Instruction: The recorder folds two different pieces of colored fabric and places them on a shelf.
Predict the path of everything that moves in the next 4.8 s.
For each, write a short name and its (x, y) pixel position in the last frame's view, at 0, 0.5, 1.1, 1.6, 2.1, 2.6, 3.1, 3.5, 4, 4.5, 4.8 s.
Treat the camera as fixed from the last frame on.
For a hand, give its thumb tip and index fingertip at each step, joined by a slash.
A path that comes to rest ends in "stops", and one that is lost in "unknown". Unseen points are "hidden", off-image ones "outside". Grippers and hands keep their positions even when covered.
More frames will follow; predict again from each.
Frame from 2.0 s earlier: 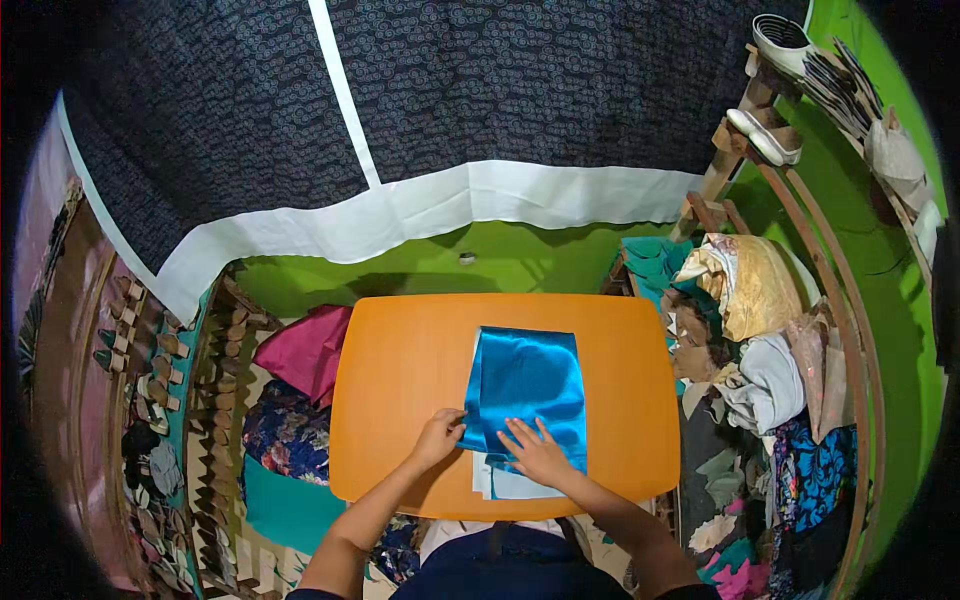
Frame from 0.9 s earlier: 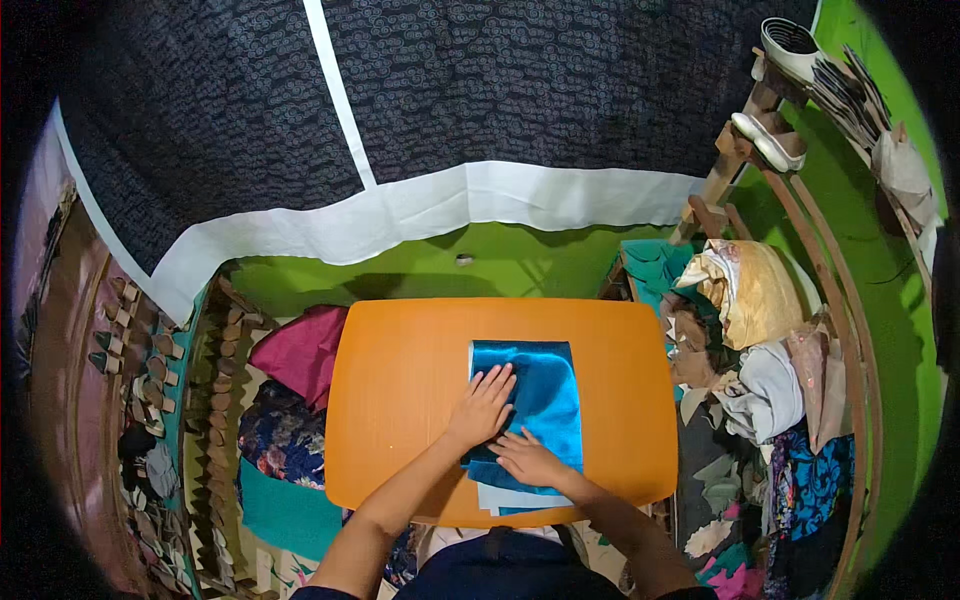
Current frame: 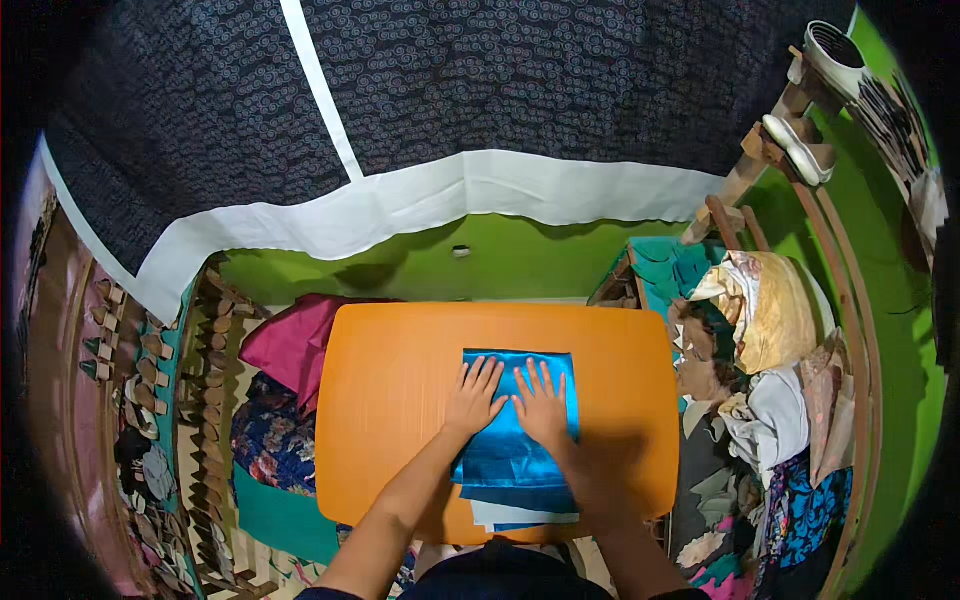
shiny blue satin fabric: (518, 430) (517, 431) (522, 432) (524, 432) (530, 439) (528, 458) (528, 483) (528, 495) (529, 466) stops
left hand: (506, 398)/(498, 364) (506, 398)/(497, 361) (509, 456)/(502, 414) (513, 471)/(504, 422) unknown
right hand: (515, 398)/(518, 371) (516, 399)/(519, 373) (564, 396)/(579, 361) (520, 370)/(526, 342) (540, 377)/(534, 359) (548, 412)/(535, 398) (544, 482)/(537, 467) (546, 512)/(538, 496) (564, 486)/(550, 463) (539, 502)/(529, 477) (528, 506)/(527, 477)

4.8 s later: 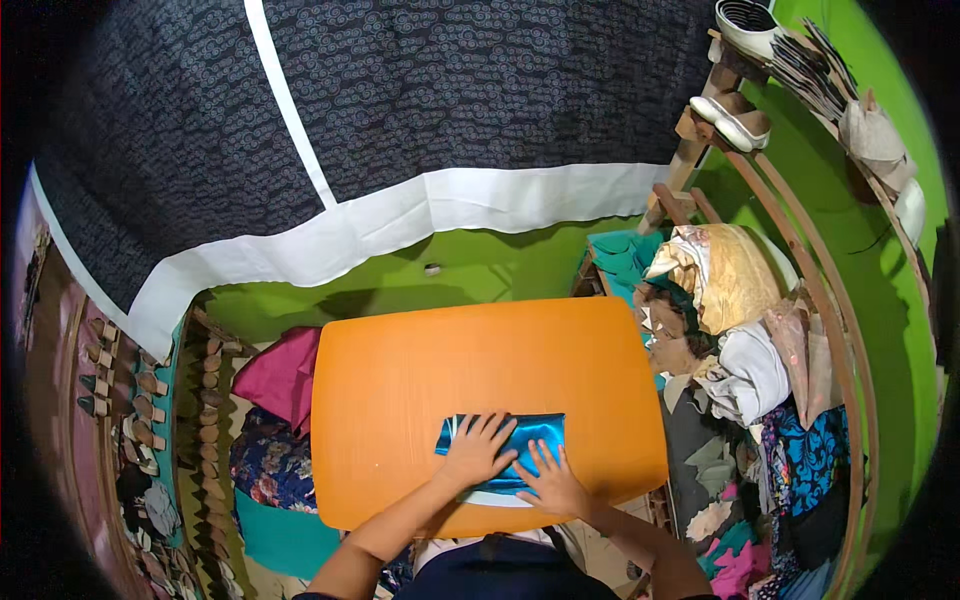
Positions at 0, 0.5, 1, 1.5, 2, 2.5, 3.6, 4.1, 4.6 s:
shiny blue satin fabric: (509, 454) (514, 455) (544, 462) (621, 442) (660, 421) (708, 332) (744, 272) (749, 272) (753, 272)
left hand: (510, 446)/(507, 421) (509, 463)/(512, 428) (526, 459)/(521, 421) (595, 474)/(570, 451) (627, 452)/(610, 404) (676, 355)/(665, 310) (718, 258)/(697, 226) (723, 302)/(727, 272) unknown
right hand: (521, 494)/(516, 465) (542, 449)/(566, 429) (568, 451)/(571, 434) (639, 466)/(635, 457) (680, 457)/(668, 443) (708, 378)/(697, 371) (744, 303)/(735, 303) stops

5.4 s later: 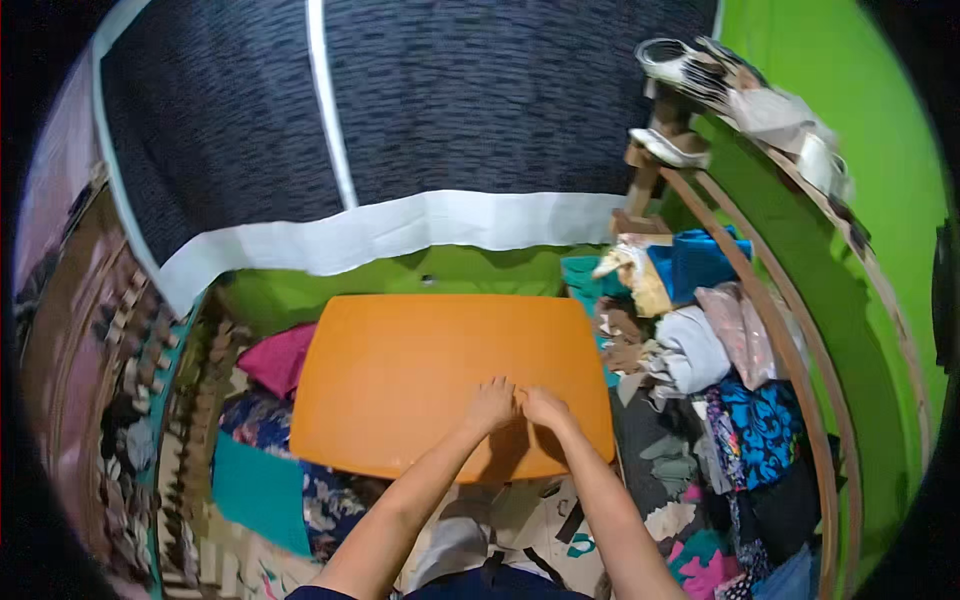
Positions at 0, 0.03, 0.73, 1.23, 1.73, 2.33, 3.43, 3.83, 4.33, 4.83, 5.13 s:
teal green matte fabric: (259, 492) (259, 492) (259, 492) (259, 492) (257, 493) (250, 503) (290, 520) (327, 480) (396, 415) (455, 389) (478, 351)
left hand: (515, 399)/(510, 379) (504, 406)/(497, 388) (303, 493)/(294, 481) (265, 509)/(256, 496) (270, 508)/(258, 493) (293, 526)/(266, 507) (289, 528)/(271, 514) (309, 503)/(261, 482) (351, 405)/(338, 391) (399, 341)/(388, 328) (416, 288)/(411, 271)
right hand: (525, 397)/(524, 390) (512, 402)/(512, 396) (305, 485)/(302, 479) (285, 488)/(280, 471) (291, 482)/(290, 454) (270, 493)/(273, 488) (285, 493)/(282, 486) (339, 467)/(334, 456) (422, 354)/(417, 349) (500, 304)/(487, 296) (516, 280)/(498, 269)

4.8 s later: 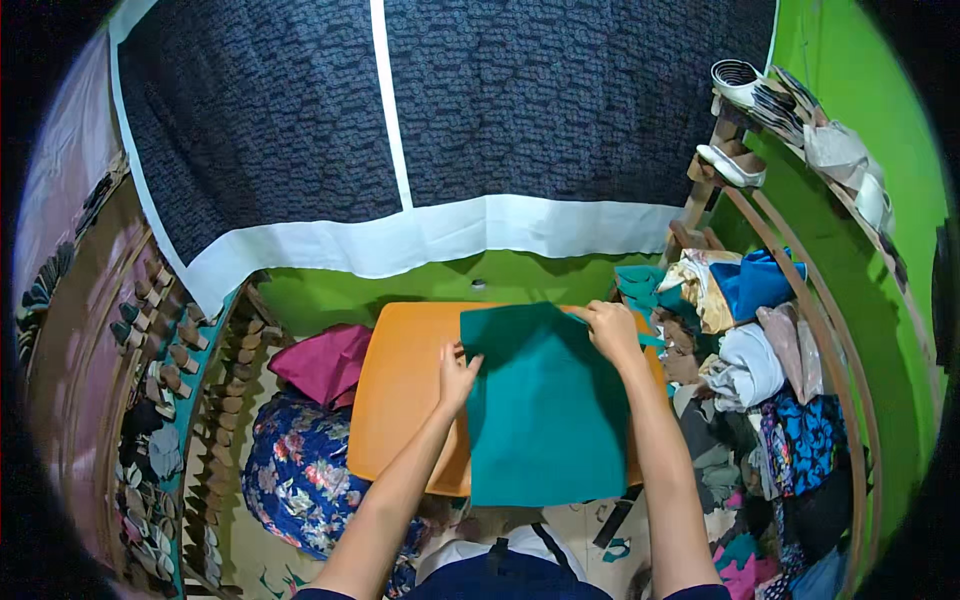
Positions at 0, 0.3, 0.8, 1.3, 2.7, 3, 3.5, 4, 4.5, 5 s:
teal green matte fabric: (545, 405) (571, 364) (576, 371) (571, 392) (569, 392) (569, 390) (573, 388) (559, 372) (550, 378) (551, 375)
left hand: (482, 353)/(469, 339) (505, 300)/(500, 282) (509, 369)/(512, 364) (519, 411)/(513, 406) (546, 381)/(541, 359) (547, 379)/(542, 357) (542, 377)/(540, 358) (522, 387)/(510, 370) (510, 399)/(498, 390) (521, 384)/(523, 382)
right hand: (595, 321)/(581, 312) (605, 296)/(588, 285) (604, 364)/(595, 357) (585, 435)/(577, 428) (552, 380)/(552, 359) (565, 377)/(565, 358) (596, 362)/(596, 345) (557, 412)/(553, 391) (575, 412)/(578, 397) (575, 411)/(582, 386)

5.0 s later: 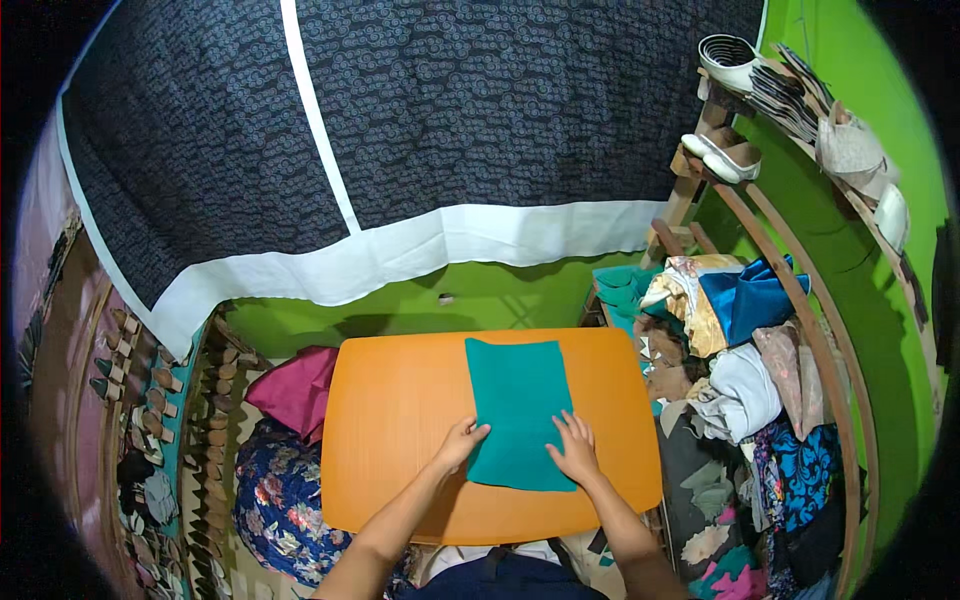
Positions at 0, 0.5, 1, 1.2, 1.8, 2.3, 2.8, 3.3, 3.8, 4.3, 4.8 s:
teal green matte fabric: (519, 414) (508, 413) (523, 457) (517, 450) (514, 452) (514, 454) (515, 453) (515, 454) (518, 457) (518, 462) (518, 468)
left hand: (488, 425)/(491, 419) (494, 410)/(483, 396) (477, 394)/(474, 398) (473, 407)/(471, 403) (497, 422)/(489, 398) (479, 418)/(485, 393) (475, 413)/(485, 406) (480, 443)/(468, 406) (476, 440)/(470, 431) (464, 442)/(464, 437) (484, 452)/(483, 436)
right hand: (550, 446)/(556, 419) (538, 418)/(534, 407) (549, 407)/(554, 402) (560, 417)/(562, 405) (529, 414)/(532, 392) (548, 416)/(543, 398) (554, 417)/(554, 406) (561, 425)/(563, 418) (569, 435)/(565, 432) (556, 481)/(555, 480) (548, 495)/(548, 485)

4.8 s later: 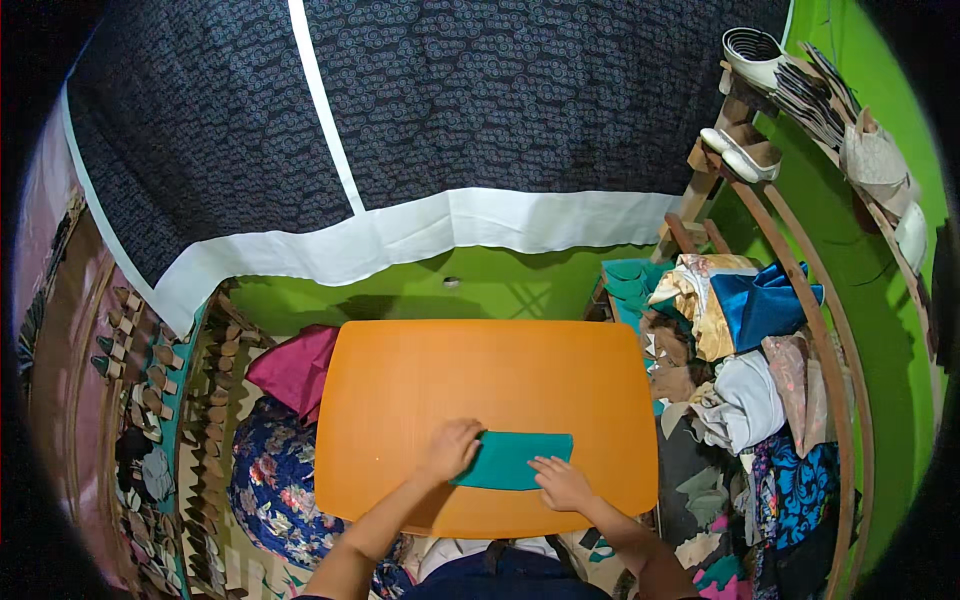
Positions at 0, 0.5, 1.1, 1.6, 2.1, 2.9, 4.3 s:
teal green matte fabric: (511, 460) (511, 459) (516, 459) (541, 405) (516, 437) (522, 451) (514, 424)
right hand: (540, 490)/(541, 480) (504, 468)/(507, 441) (547, 447)/(548, 431) (547, 451)/(550, 450) (551, 492)/(535, 455) (549, 464)/(527, 458) (517, 442)/(526, 413)

